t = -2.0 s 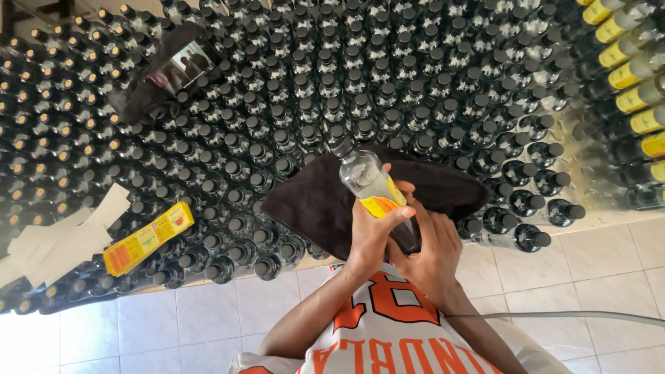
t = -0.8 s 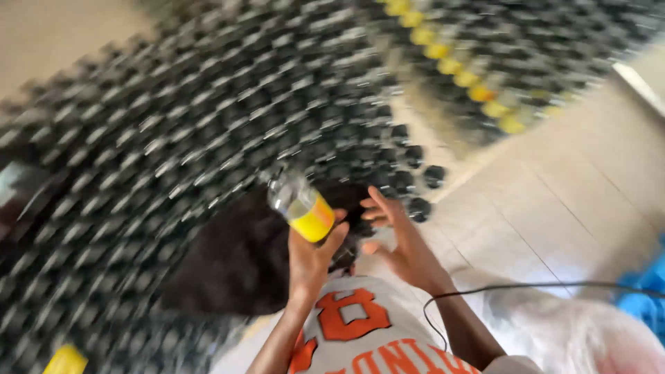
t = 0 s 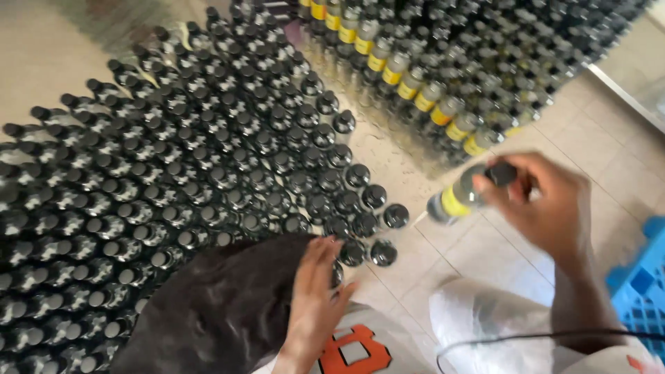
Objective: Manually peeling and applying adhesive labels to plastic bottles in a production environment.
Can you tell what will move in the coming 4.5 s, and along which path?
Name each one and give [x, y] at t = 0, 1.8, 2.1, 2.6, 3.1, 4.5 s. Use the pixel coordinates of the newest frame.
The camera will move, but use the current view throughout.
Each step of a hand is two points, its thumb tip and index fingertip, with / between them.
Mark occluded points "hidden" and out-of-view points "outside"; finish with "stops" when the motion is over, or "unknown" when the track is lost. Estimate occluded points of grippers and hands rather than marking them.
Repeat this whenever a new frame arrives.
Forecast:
clear bottle with yellow label: [464, 194] [320, 6] outside hidden hidden hidden
clear unlabeled bottle with black cap: [344, 123] [344, 123] [344, 123] [357, 126] [283, 259] [200, 336]
left hand: [353, 278]/[340, 242] [293, 301]/[257, 286] [290, 292]/[254, 276] [236, 334]/[192, 324] [137, 367]/[105, 364] outside/[116, 373]
right hand: [480, 184]/[494, 169] [322, 16]/[306, 23] [346, 120]/[337, 109] [352, 142]/[355, 113] [277, 219]/[292, 189] [158, 307]/[181, 275]

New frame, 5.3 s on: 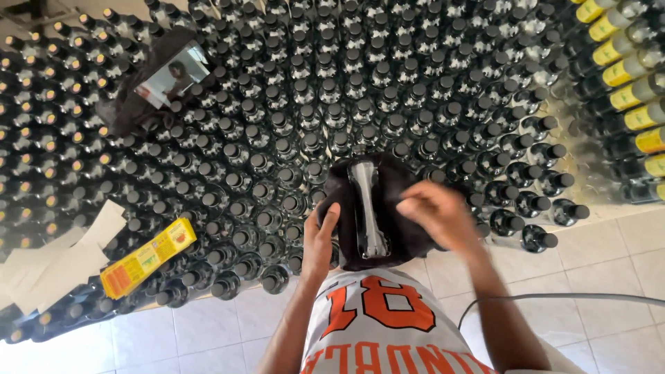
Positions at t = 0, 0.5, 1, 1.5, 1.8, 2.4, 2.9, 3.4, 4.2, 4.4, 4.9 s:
clear unlabeled bottle with black cap: [368, 208] [366, 203] [367, 195] [364, 190] [364, 192] [367, 206] stops
black cloth: [382, 213] [382, 208] [381, 207] [379, 206] [381, 208] [356, 222] [366, 211] [393, 206] [373, 209] stops
yellow adhesive label: hidden hidden hidden hidden hidden hidden [141, 263] [135, 265] [271, 220] [386, 224] [428, 224]
white label backing paper: hidden hidden hidden hidden hidden hidden hidden hidden [280, 209] [385, 211] [418, 220]
left hand: [338, 207]/[348, 208] [375, 214]/[366, 189] [325, 208]/[350, 199] [365, 216]/[364, 198] [339, 207]/[348, 205] [278, 224]/[266, 211] [235, 233]/[223, 216] [195, 245]/[182, 232] [254, 227]/[248, 222] [354, 219]/[349, 208] [403, 216]/[404, 208]
right hand: [397, 209]/[398, 201] [369, 175]/[372, 157] [367, 221]/[356, 208] [368, 245]/[357, 222] [365, 233]/[359, 207] [465, 195]/[452, 181] [429, 219]/[438, 190] [495, 189]/[494, 180] [423, 211]/[428, 199] [374, 231]/[382, 205] [405, 224]/[405, 207]

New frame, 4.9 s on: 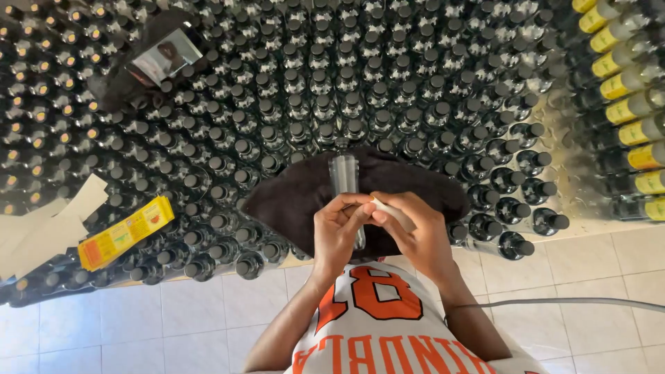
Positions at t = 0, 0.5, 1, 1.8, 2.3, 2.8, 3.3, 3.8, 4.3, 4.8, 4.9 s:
yellow adhesive label: [389, 212] [379, 219] [385, 233] [376, 232] [424, 212] [341, 215] [398, 196] [411, 212] [318, 237] [244, 233] [245, 233]
white label backing paper: [389, 212] [381, 218] [395, 230] [386, 228] [355, 220] [327, 212] [28, 232] [39, 239] stops
left hand: [372, 205]/[374, 198] [360, 200]/[365, 191] [387, 223]/[388, 209] [369, 216]/[367, 198] [392, 261]/[398, 208] [290, 211]/[313, 215] outside outside [337, 258]/[326, 223] [230, 236]/[221, 215] [231, 237]/[226, 220]
right hand: [372, 214]/[374, 196] [401, 199]/[403, 196] [408, 218]/[414, 213] [404, 223]/[405, 216] [389, 238]/[395, 227] [366, 231]/[361, 228] [448, 214]/[449, 224] [469, 221]/[464, 226] [360, 254]/[363, 226] [349, 204]/[376, 180] [340, 201]/[368, 173]

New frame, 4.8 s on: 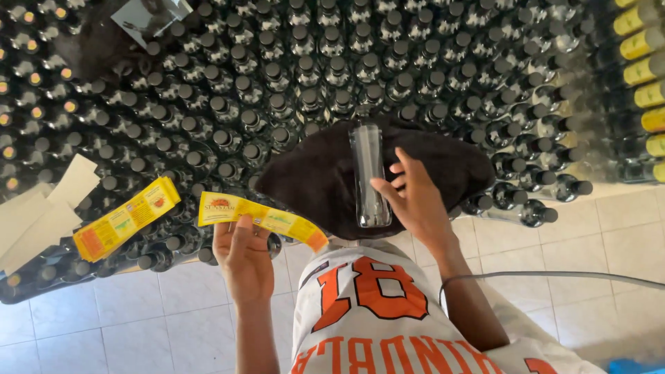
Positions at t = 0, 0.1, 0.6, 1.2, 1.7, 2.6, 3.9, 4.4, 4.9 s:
black cloth: [372, 177] [372, 177] [372, 177] [372, 177] [372, 177] [374, 176] [357, 179] [372, 174] [372, 174]
yellow adhesive label: [264, 216] [266, 217] [256, 209] [275, 205] [294, 211] [306, 205] [304, 202] [344, 184] [373, 204]
left hand: [246, 219]/[234, 197] [248, 221]/[240, 202] [239, 211]/[233, 200] [253, 205]/[246, 183] [269, 206]/[267, 190] [279, 201]/[279, 191] [279, 199]/[278, 193] [314, 189]/[310, 179] [346, 205]/[342, 196]
right hand: [374, 180]/[399, 153] [363, 177]/[388, 145] [371, 167]/[387, 135] [356, 171]/[387, 140] [360, 172]/[385, 141] [455, 149]/[465, 151] [422, 180]/[414, 170] [427, 196]/[424, 172] [385, 201]/[389, 207]

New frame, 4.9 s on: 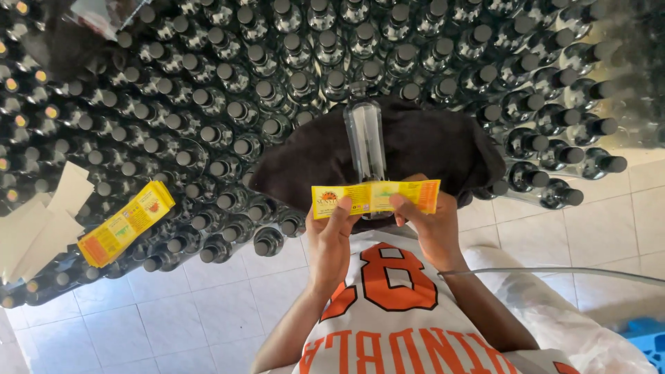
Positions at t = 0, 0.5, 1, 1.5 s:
yellow adhesive label: [375, 197] [376, 160] [376, 152] [373, 148]
left hand: [346, 200]/[342, 189] [347, 161]/[338, 148] [348, 152]/[341, 139] [346, 147]/[344, 135]
right hand: [388, 195]/[392, 200] [389, 156]/[394, 160] [386, 146]/[393, 149] [392, 145]/[391, 146]

